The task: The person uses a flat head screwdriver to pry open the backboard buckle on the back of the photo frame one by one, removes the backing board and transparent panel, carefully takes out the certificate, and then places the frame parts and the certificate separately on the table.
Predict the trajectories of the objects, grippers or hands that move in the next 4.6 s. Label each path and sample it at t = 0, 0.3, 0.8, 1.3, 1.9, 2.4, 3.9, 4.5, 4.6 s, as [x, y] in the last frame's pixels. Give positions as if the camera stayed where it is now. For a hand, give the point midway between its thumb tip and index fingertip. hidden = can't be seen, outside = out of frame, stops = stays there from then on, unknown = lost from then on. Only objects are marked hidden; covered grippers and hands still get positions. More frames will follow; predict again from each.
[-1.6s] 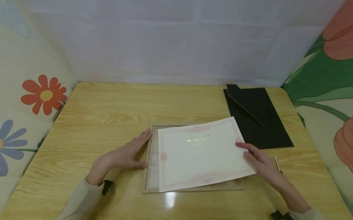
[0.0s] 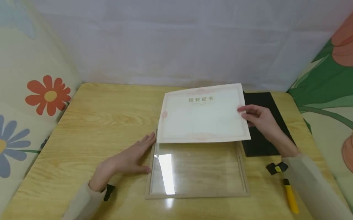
white certificate with pink border: [203, 115] [194, 107] stops
right hand: [227, 112] [214, 102] [208, 109] [206, 113] [206, 114] [226, 147] [230, 163] stops

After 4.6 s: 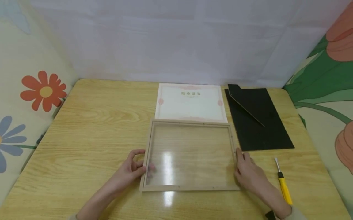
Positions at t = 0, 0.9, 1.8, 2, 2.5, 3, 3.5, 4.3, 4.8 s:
transparent panel: [191, 155] [193, 156] [193, 156] [192, 156] [192, 158] [193, 161] stops
left hand: [136, 158] [138, 161] [136, 161] [137, 160] [138, 149] [140, 148] stops
right hand: [225, 156] [147, 177] [145, 176] [145, 176] [143, 180] [144, 189] [147, 192] [227, 179] [228, 179]

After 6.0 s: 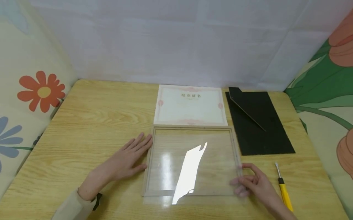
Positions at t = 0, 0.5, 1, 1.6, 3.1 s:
transparent panel: [194, 164] [198, 162] [195, 129] [157, 112] [123, 106]
right hand: [226, 170] [229, 164] [224, 135] [182, 110] [134, 108]

